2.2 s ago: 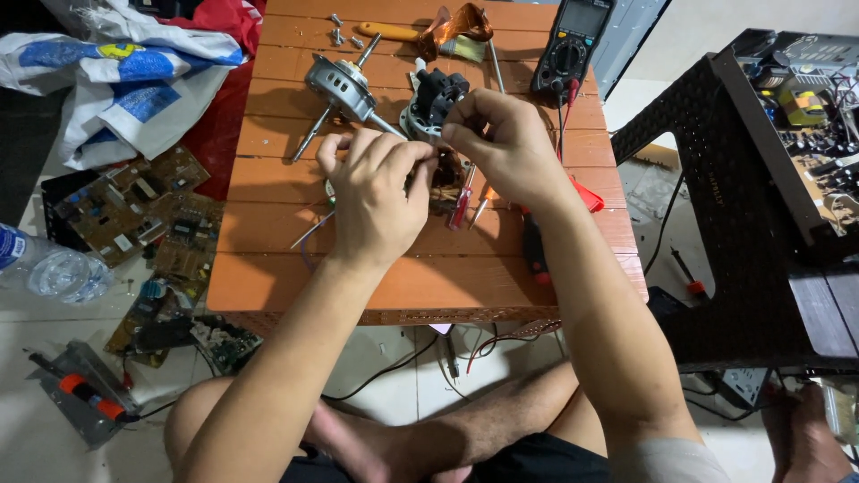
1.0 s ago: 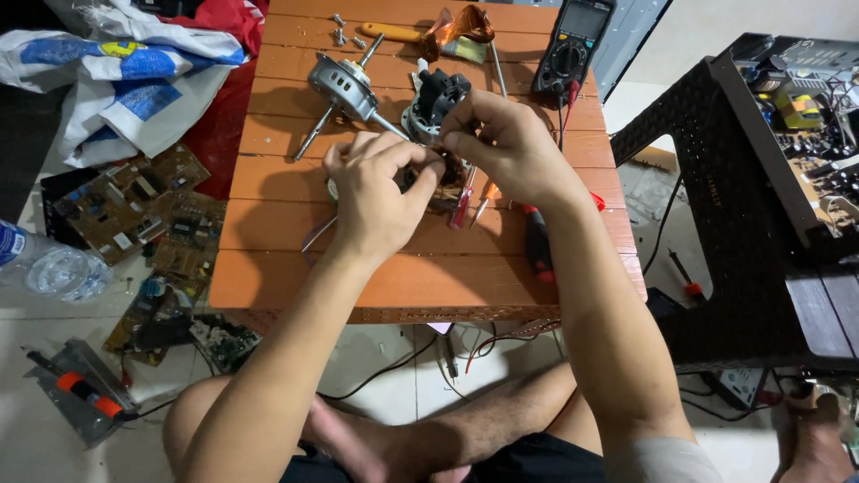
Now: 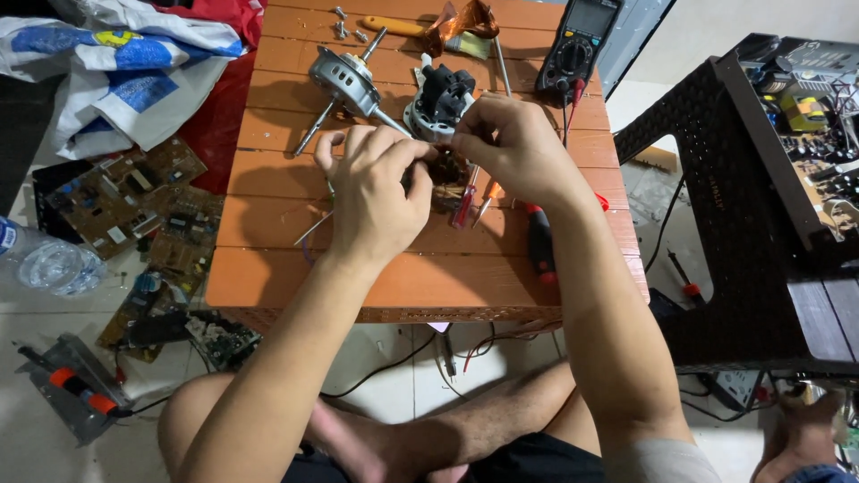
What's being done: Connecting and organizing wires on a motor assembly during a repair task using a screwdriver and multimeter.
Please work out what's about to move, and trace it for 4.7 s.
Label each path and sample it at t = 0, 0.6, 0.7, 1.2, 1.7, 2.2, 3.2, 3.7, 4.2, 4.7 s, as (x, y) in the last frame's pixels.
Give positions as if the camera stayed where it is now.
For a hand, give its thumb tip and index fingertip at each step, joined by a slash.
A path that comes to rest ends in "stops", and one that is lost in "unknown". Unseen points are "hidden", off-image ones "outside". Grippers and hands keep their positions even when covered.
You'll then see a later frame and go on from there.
copper-wound motor stator: (440, 177) (440, 177) (439, 177) (439, 178) (437, 167) (444, 168) (458, 183) (450, 175) (452, 175) (447, 169)
left hand: (421, 162)/(427, 154) (418, 162)/(428, 155) (419, 163)/(428, 155) (419, 162)/(430, 152) (440, 215)/(450, 212) (449, 203)/(451, 208) (545, 461)/(549, 447) (446, 193)/(448, 181) (445, 200)/(454, 188) (442, 201)/(455, 178)
right hand: (461, 144)/(465, 145) (458, 155)/(463, 159) (457, 157)/(461, 160) (451, 168)/(460, 173) (448, 176)/(460, 176) (449, 170)/(447, 173) (488, 314)/(469, 282) (498, 267)/(476, 262) (439, 64)/(421, 76) (424, 70)/(407, 79)

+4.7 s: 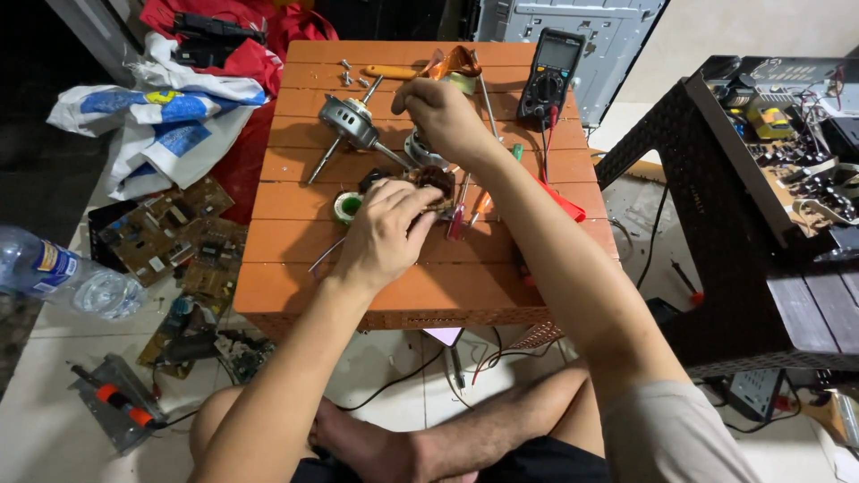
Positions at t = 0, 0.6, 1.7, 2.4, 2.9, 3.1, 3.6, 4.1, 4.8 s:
copper-wound motor stator: (431, 188) (432, 195) (431, 208) (428, 211) (430, 210) stops
left hand: (430, 216)/(438, 195) (427, 219)/(436, 208) (438, 224)/(438, 211) (438, 224)/(434, 216) (441, 227)/(432, 215) (426, 206)/(423, 199) (426, 199)/(420, 204) (415, 202)/(413, 201) (429, 200)/(417, 201)
right hand: (411, 106)/(396, 114) (428, 65)/(405, 66) (464, 46)/(450, 50) (468, 70)/(463, 55) (444, 158)/(447, 152) (439, 165)/(442, 163) (427, 173)/(431, 173) (442, 156)/(451, 159) (430, 165)/(436, 168)

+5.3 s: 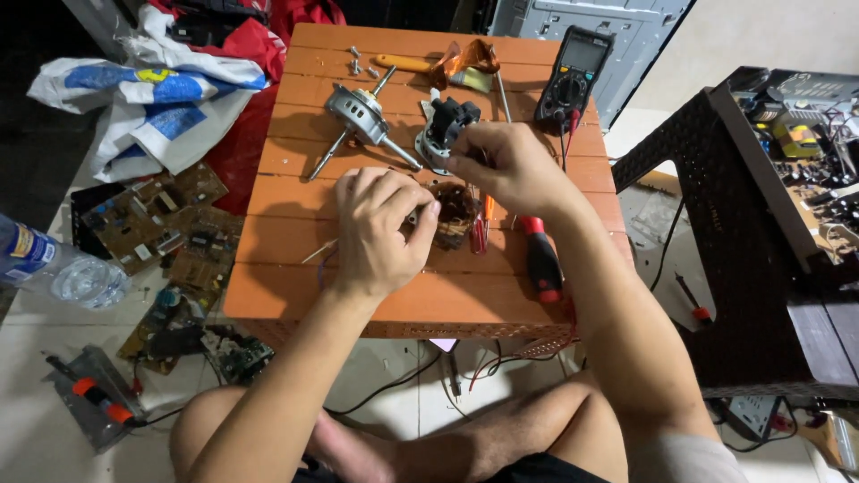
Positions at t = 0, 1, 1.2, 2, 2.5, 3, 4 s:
left hand: (437, 200)/(431, 204) (423, 191)/(417, 198) (424, 191)/(417, 199) (431, 198)/(428, 199) (439, 203)/(435, 201) (432, 193)/(429, 195) (426, 193)/(423, 201)
right hand: (454, 167)/(460, 174) (459, 188)/(473, 199) (461, 191)/(476, 203) (454, 192)/(469, 196) (450, 175)/(467, 187) (441, 177)/(438, 174) (467, 179)/(477, 187)

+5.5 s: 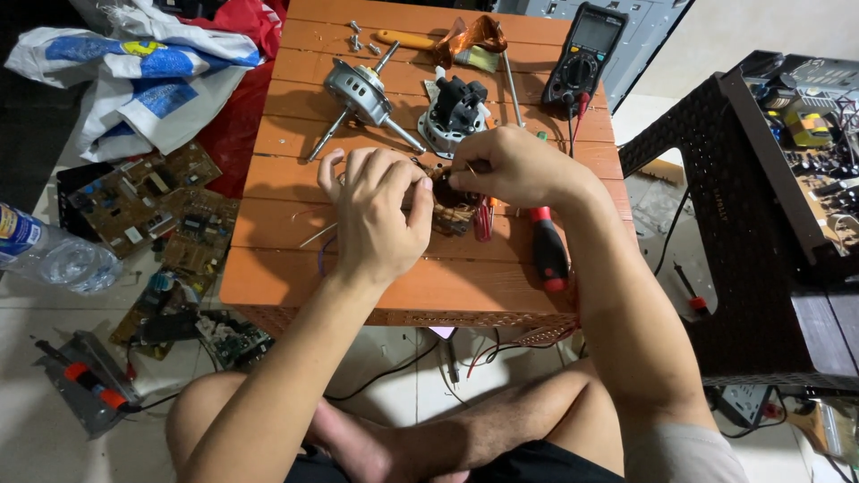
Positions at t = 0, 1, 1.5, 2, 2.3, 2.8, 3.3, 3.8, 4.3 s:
left hand: (426, 177)/(422, 184) (425, 178)/(421, 185) (425, 177)/(422, 185) (447, 196)/(444, 196) (441, 193)/(440, 190) (440, 191)/(435, 189) (436, 192)/(435, 192) (440, 192)/(438, 190) (450, 168)/(442, 158)
right hand: (455, 188)/(476, 187) (459, 189)/(475, 193) (455, 191)/(467, 195) (459, 200)/(456, 197) (460, 197)/(455, 198) (462, 188)/(464, 195) stops

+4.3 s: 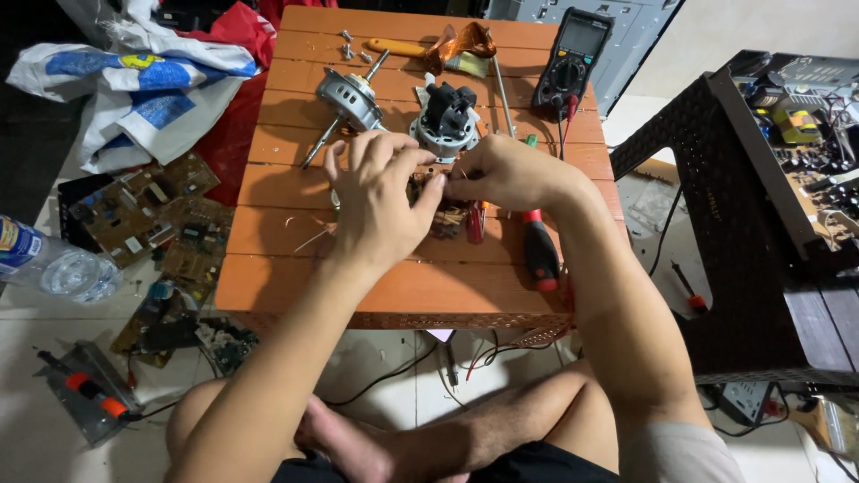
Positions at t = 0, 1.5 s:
left hand: (440, 170)/(433, 161) (443, 173)/(435, 179)
right hand: (455, 193)/(460, 200) (540, 146)/(523, 138)

